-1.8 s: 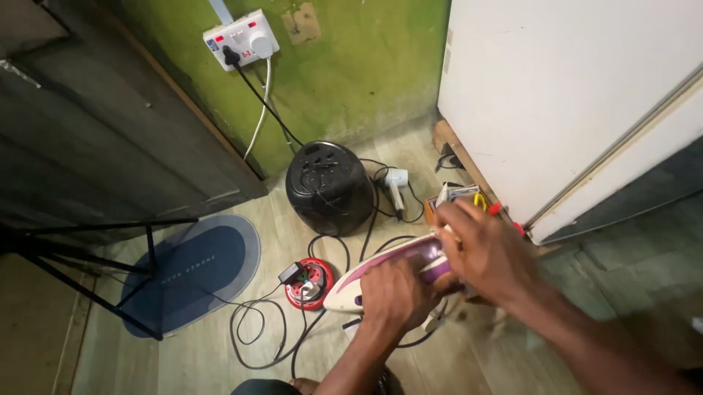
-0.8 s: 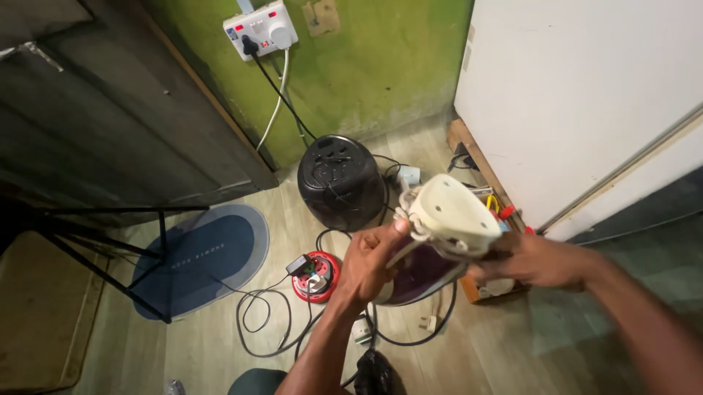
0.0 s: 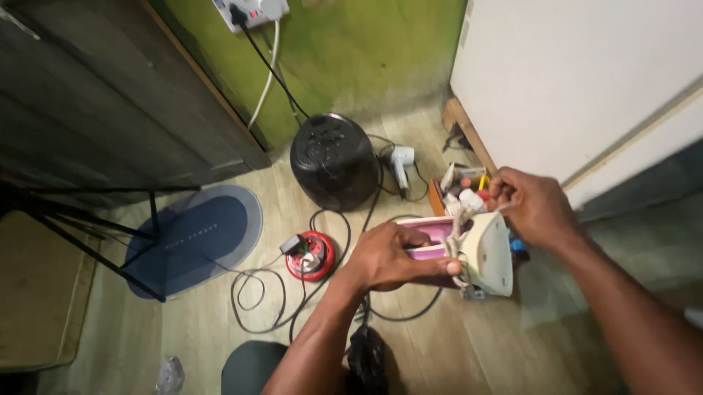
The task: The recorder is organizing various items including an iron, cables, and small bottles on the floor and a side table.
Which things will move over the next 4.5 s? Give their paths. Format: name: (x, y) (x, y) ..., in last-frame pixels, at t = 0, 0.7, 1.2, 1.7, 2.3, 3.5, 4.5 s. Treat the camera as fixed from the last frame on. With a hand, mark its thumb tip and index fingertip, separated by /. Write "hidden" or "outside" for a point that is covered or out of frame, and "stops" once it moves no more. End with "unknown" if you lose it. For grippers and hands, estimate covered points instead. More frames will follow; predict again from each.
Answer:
white and purple iron with cord: (456, 252) (383, 260) (416, 250) (431, 247) (449, 299) (397, 294) (418, 298)
left hand: (451, 273)/(421, 247) (453, 245)/(428, 245) (427, 214)/(414, 217) (423, 212)/(414, 245) (444, 298)/(439, 297) (468, 340)/(449, 307) (482, 331)/(442, 266)
right hand: (485, 204)/(494, 198) (448, 234)/(455, 214) (445, 259)/(450, 275) (491, 259)/(494, 265) (492, 296)/(468, 272) (479, 264)/(470, 253) (465, 266)/(450, 241)

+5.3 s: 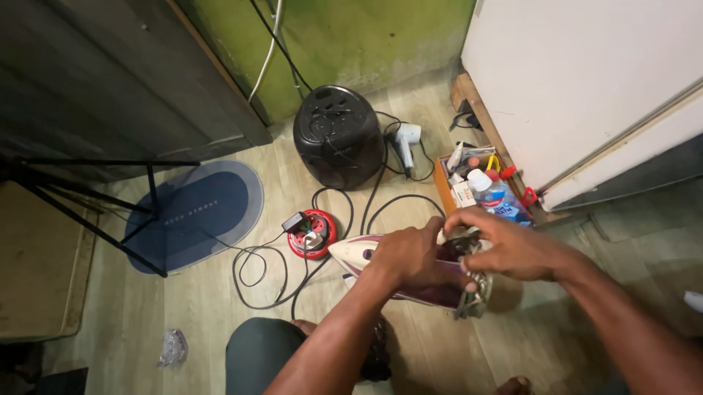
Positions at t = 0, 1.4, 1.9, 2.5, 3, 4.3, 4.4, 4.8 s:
white and purple iron with cord: (412, 272) (444, 304) (409, 293) (397, 253) (407, 262) (400, 239) (400, 237) (404, 243)
left hand: (469, 288)/(437, 230) (438, 243)/(404, 263) (404, 264)/(362, 262) (415, 275)/(362, 240) (419, 286)/(383, 249) (415, 251)/(381, 222) (414, 253)/(383, 225) (392, 294)/(381, 278)
right hand: (467, 267)/(449, 235) (449, 282)/(449, 262) (406, 304)/(419, 285) (410, 304)/(420, 279) (409, 319)/(415, 282) (407, 260)/(410, 237) (417, 249)/(414, 244) (430, 272)/(433, 257)

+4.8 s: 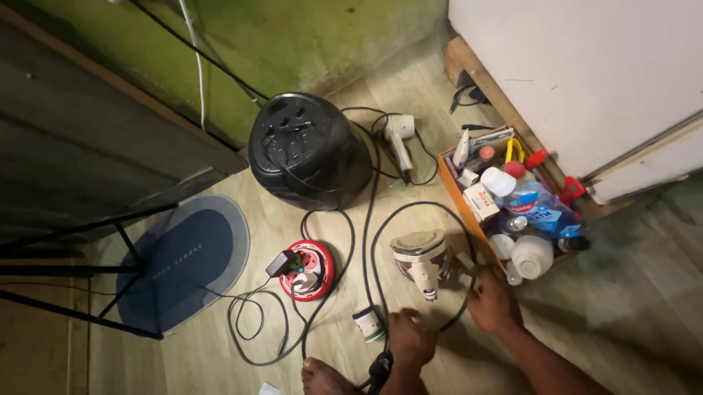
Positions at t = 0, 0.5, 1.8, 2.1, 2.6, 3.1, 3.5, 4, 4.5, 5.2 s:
white hair dryer with black cord: (399, 135) (399, 135) (399, 135) (404, 143) (412, 151) (460, 182) (474, 159) (209, 180) (436, 384) outside
left hand: (430, 329)/(412, 310) (476, 374)/(455, 342) (420, 192)/(412, 176) (435, 186)/(413, 164) (437, 209)/(411, 199) (443, 166)/(430, 166) (479, 114)/(448, 143) unknown
right hand: (472, 292)/(472, 273) (488, 322)/(493, 310) (542, 229)/(542, 219) (531, 229)/(520, 214) (536, 221)/(522, 198) (526, 216)/(510, 164) (454, 183)/(465, 140) (219, 279)/(138, 209) outside/(422, 365) outside/(507, 378)

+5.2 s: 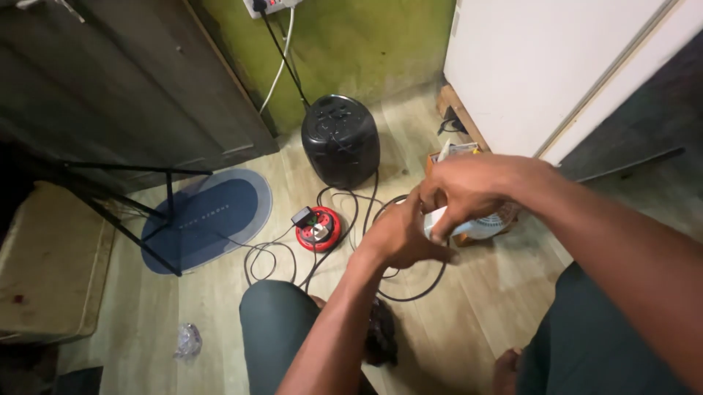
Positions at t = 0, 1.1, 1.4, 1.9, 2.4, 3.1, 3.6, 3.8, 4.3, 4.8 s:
white hair dryer with black cord: (456, 223) (461, 267) (411, 263) (410, 276) (394, 233) (400, 247) (404, 269) (413, 274) (399, 273) (396, 282)
left hand: (455, 259)/(436, 185) (450, 239)/(443, 201) (435, 211)/(435, 210) (420, 194)/(420, 215) (379, 177)/(395, 184) (377, 177)/(395, 160) (414, 203)/(429, 195) (411, 198)/(429, 181) (352, 175)/(377, 180) (385, 183)/(410, 188)
right hand: (447, 239)/(443, 211) (431, 214)/(446, 227) (438, 194)/(442, 188) (435, 201)/(439, 197) (409, 218)/(410, 235) (405, 233)/(403, 234) (424, 201)/(416, 198) (424, 201)/(413, 201) (394, 264)/(391, 264) (394, 242)/(395, 263)

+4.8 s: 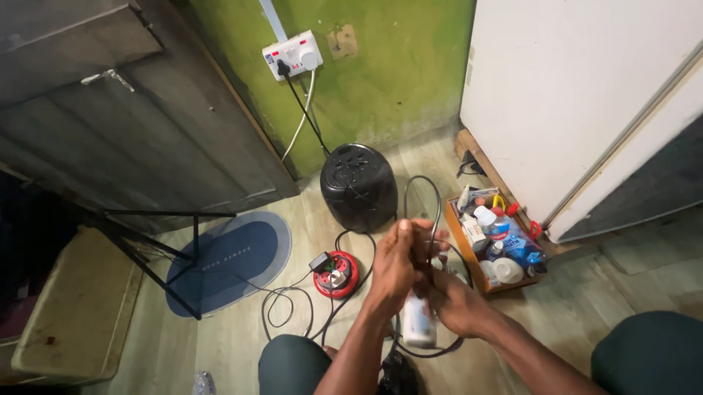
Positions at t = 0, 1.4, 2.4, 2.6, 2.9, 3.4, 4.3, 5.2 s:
white hair dryer with black cord: (418, 321) (391, 312) (408, 314) (432, 340) (451, 302) (418, 299) hidden hidden
left hand: (404, 222)/(428, 226) (406, 237)/(419, 250) (452, 255)/(459, 250) (448, 255)/(456, 255) (428, 225)/(448, 234) (390, 218)/(411, 239) (427, 229)/(449, 241) (360, 221)/(385, 249)
right hand: (414, 280)/(417, 300) (454, 271)/(445, 268) (456, 237)/(455, 232) (449, 237)/(448, 231) (447, 229)/(430, 223) (426, 249)/(417, 237) (428, 275)/(434, 243) (410, 294)/(408, 263)

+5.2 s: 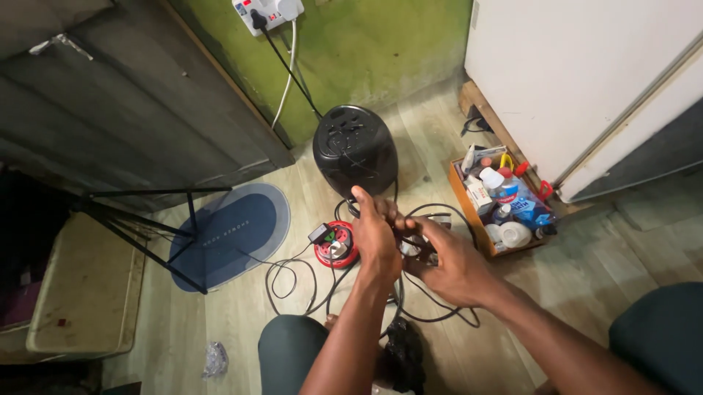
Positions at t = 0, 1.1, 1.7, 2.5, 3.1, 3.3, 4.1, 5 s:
white hair dryer with black cord: hidden hidden (458, 289) (443, 281) (433, 274) (413, 261) (425, 278) (474, 306)
left hand: (351, 190)/(381, 218) (373, 176)/(386, 221) (454, 206)/(462, 238) (384, 190)/(407, 190) (400, 202)/(416, 215) (357, 195)/(387, 204) (348, 179)/(366, 213) (456, 215)/(448, 226)
right hand: (409, 264)/(406, 230) (506, 232)/(509, 224) (474, 194)/(469, 218) (432, 223)/(421, 211) (426, 236)/(426, 228) (415, 239)/(402, 225) (445, 267)/(459, 270) (467, 206)/(473, 203)

